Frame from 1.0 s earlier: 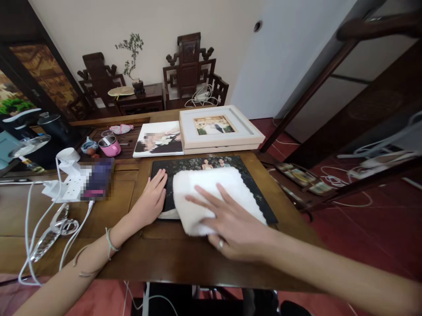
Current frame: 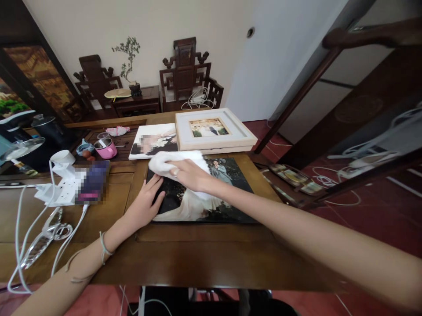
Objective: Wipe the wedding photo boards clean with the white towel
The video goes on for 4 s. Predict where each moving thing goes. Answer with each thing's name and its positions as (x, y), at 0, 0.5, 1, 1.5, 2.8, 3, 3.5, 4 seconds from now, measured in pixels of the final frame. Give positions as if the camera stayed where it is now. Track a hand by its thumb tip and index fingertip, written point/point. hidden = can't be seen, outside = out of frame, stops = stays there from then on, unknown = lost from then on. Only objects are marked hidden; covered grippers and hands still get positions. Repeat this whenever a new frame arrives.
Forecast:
white fluffy towel: (179, 165) (226, 166) (216, 197) (227, 181) (225, 195) (212, 166) (211, 212) (194, 169)
right hand: (172, 170)/(160, 172) (221, 173)/(208, 175) (223, 231)/(207, 230) (235, 210)/(220, 212) (233, 228)/(216, 227) (207, 185)/(196, 183) (214, 252)/(197, 249) (186, 192)/(174, 186)

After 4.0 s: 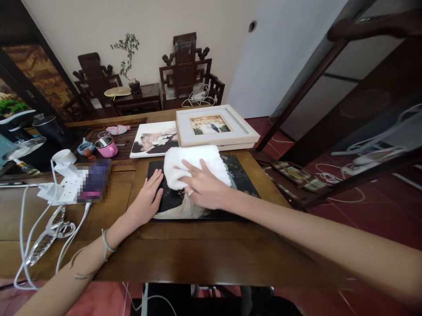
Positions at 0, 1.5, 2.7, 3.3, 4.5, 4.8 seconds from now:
white fluffy towel: (195, 167) (204, 186) (172, 160) (238, 192) (223, 188) (216, 165)
right hand: (188, 189)/(175, 184) (196, 215)/(182, 210) (162, 164)/(154, 170) (243, 225)/(235, 231) (225, 217)/(211, 218) (209, 189)/(196, 185)

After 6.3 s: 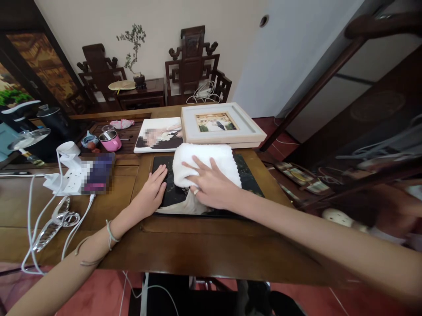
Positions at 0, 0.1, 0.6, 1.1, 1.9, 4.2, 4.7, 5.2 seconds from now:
white fluffy towel: (205, 165) (203, 179) (217, 172) (201, 198) (205, 161) (367, 56) hidden hidden
dark wedding photo board with white back: (208, 183) (207, 184) (207, 184) (207, 186) (207, 185) (251, 110) (221, 172) (198, 186)
left hand: (166, 184)/(171, 170) (165, 182)/(170, 169) (165, 181)/(170, 169) (164, 179)/(168, 165) (169, 187)/(173, 174) (168, 177)/(171, 175) (149, 167)/(153, 164) (149, 168)/(151, 165)
right hand: (194, 189)/(182, 183) (192, 208)/(180, 201) (207, 197)/(196, 194) (208, 231)/(194, 230) (202, 164)/(191, 162) (304, 74)/(269, 77) unknown

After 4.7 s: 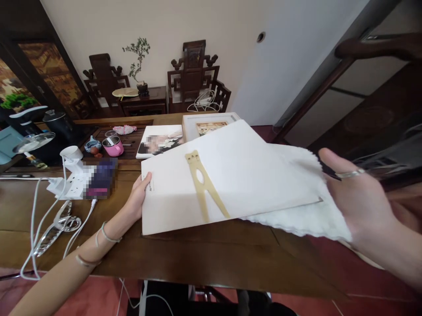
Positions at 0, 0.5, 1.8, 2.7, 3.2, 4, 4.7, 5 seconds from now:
white fluffy towel: hidden hidden (233, 187) (230, 184) (235, 190) (235, 187) (237, 190) (229, 171)
dark wedding photo board with white back: (221, 180) (199, 193) (201, 193) (201, 194) (201, 193) (202, 193) (204, 193) (200, 192)
left hand: (152, 174)/(155, 171) (151, 175)/(153, 172) (158, 184)/(149, 179) (162, 188)/(167, 176) (161, 187)/(163, 175) stops

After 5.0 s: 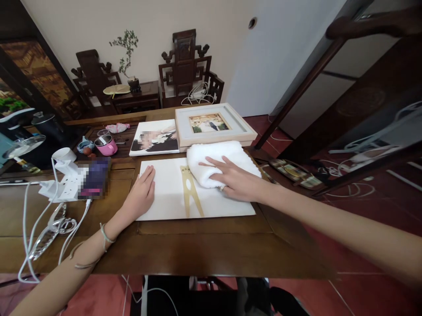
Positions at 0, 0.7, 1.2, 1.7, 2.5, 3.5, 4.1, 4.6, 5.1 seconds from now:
white fluffy towel: (222, 163) (221, 163) (245, 209) (207, 170) (194, 173) (192, 206) (175, 183) (187, 177) (158, 161)
left hand: (155, 182)/(157, 170) (156, 184)/(159, 171) (155, 183)/(158, 169) (156, 183)/(158, 170) (154, 184)/(158, 171) (154, 184)/(158, 171) (142, 171)/(146, 164) (156, 184)/(159, 173) (155, 185)/(159, 172)
right hand: (226, 187)/(209, 186) (228, 184)/(210, 184) (266, 244)/(241, 245) (204, 192)/(186, 188) (194, 200)/(177, 194) (189, 245)/(171, 237) (168, 213)/(155, 205) (185, 191)/(175, 197) (147, 159)/(143, 165)

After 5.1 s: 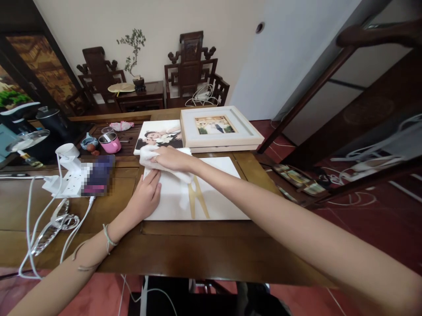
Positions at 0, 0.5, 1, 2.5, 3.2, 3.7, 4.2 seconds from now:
white fluffy towel: (165, 161) (232, 173) (225, 172) (225, 178) (241, 227) (214, 171) (212, 189)
right hand: (153, 157)/(149, 163) (232, 191)/(221, 192) (230, 191)/(215, 190) (246, 203)/(217, 199) (274, 275)/(239, 273) (222, 193)/(196, 186) (225, 219)/(191, 208)

